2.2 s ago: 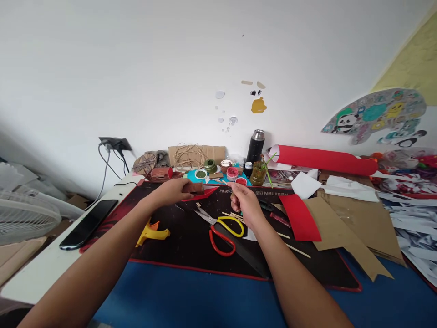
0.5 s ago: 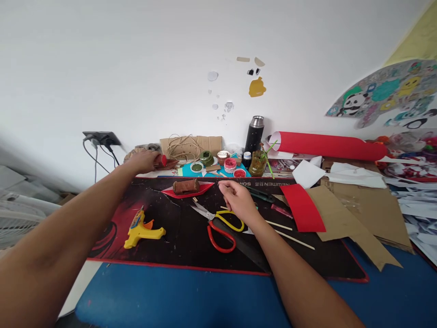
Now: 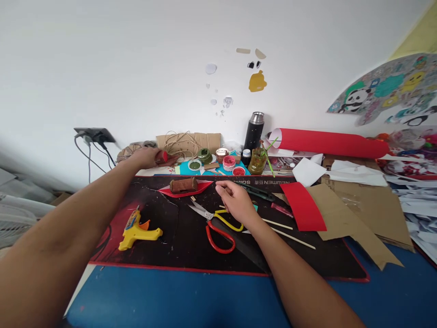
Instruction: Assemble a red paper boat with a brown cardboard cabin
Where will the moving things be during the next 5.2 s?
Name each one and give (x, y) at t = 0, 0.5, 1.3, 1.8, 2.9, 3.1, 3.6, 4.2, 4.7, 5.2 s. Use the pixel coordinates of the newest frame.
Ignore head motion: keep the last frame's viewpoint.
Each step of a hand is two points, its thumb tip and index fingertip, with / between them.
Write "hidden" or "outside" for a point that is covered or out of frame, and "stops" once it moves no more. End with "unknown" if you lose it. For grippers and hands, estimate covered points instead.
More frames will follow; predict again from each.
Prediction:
right hand: (216, 186)/(214, 186) (216, 189)/(213, 187) (215, 183)/(221, 196) (203, 200)/(212, 204) (201, 197)/(205, 213) (201, 196)/(205, 211) (209, 188)/(210, 197) (210, 186)/(211, 195) (208, 191)/(209, 198) (208, 190)/(210, 198)

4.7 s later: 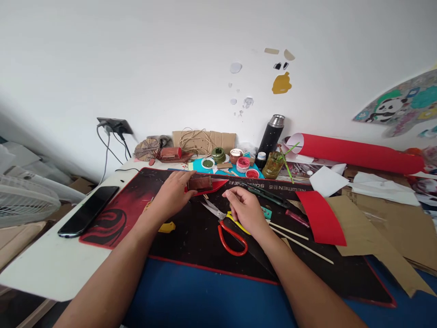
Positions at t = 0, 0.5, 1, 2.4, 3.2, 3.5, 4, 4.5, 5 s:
red paper boat with brown cabin: (199, 185) (199, 179) (205, 183) (212, 186) (211, 187) (204, 181) (199, 181) stops
left hand: (194, 189)/(197, 172) (197, 186)/(198, 175) (203, 186)/(202, 174) (206, 196)/(204, 171) (207, 195)/(207, 173) (197, 188)/(196, 171) (189, 187)/(196, 170) (190, 188)/(194, 168) (192, 183)/(192, 163)
right hand: (224, 190)/(223, 198) (224, 190)/(224, 198) (230, 183)/(229, 185) (234, 181)/(236, 193) (232, 183)/(236, 194) (241, 176)/(234, 180) (246, 174)/(236, 179) (236, 180)/(231, 185) (230, 184)/(231, 193)

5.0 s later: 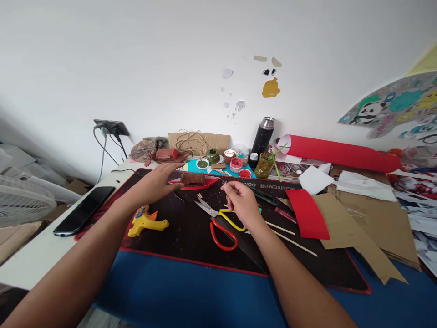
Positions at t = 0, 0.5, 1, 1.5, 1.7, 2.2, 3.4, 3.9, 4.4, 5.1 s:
left hand: (185, 182)/(186, 164) (185, 187)/(189, 169) (183, 183)/(189, 168) (167, 181)/(166, 165) (149, 179)/(147, 163) (154, 189)/(158, 176) (187, 189)/(200, 174) unknown
right hand: (221, 183)/(222, 191) (221, 185)/(221, 192) (220, 186)/(220, 193) (220, 186)/(220, 193) (219, 186)/(220, 193) (222, 182)/(224, 190) (236, 174)/(235, 182) (236, 174)/(235, 182) (221, 187)/(218, 192) (212, 194)/(210, 198)

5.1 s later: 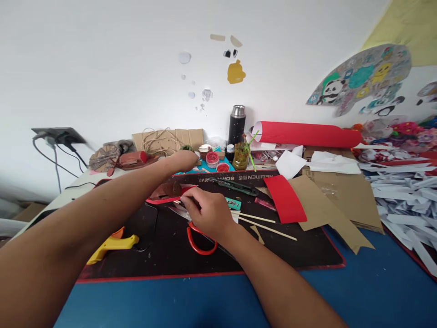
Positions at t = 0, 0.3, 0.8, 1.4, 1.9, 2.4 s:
left hand: (195, 165)/(193, 166) (192, 162)/(191, 164) (184, 160)/(177, 165) (206, 157)/(207, 150) (215, 165)/(220, 153) (210, 167)/(220, 153)
right hand: (183, 198)/(182, 202) (181, 200)/(182, 204) (179, 203)/(182, 206) (178, 204)/(181, 207) (174, 207)/(179, 206) (174, 210)/(179, 209)

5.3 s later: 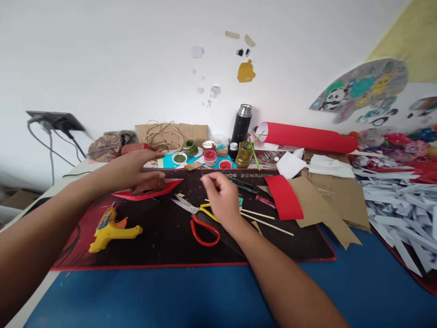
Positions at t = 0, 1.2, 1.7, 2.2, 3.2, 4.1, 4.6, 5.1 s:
small brown cardboard box: hidden (222, 152) (223, 146) (207, 147) (191, 184) (194, 187) (194, 186) (197, 185)
right hand: (204, 177)/(202, 183) (171, 209)/(177, 208) (172, 209)/(177, 209) (188, 193)/(187, 197) (199, 178)/(202, 188) (201, 178)/(206, 189) (201, 178)/(208, 189) (204, 174)/(213, 187)

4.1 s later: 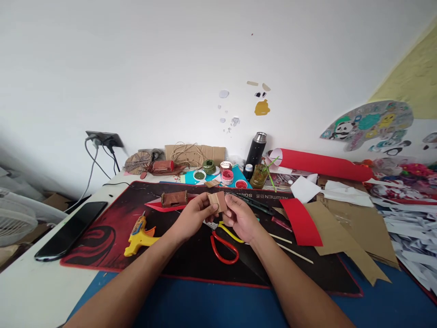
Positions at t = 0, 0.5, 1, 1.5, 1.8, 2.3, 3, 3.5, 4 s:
small brown cardboard box: (218, 202) (217, 201) (220, 201) (218, 200) (219, 200) (218, 204) (155, 167) (165, 168) (185, 166)
left hand: (225, 204)/(217, 206) (223, 203)/(217, 204) (226, 206)/(222, 203) (223, 203)/(217, 205) (224, 205)/(218, 205) (224, 216)/(223, 195) (139, 165)/(158, 160) (156, 168)/(173, 159) (179, 166)/(189, 159)
right hand: (225, 194)/(226, 205) (225, 194)/(228, 205) (228, 191)/(232, 204) (227, 191)/(231, 204) (227, 191)/(230, 204) (225, 192)/(228, 206) (234, 185)/(231, 196) (220, 323)/outside (218, 310)/(224, 322)

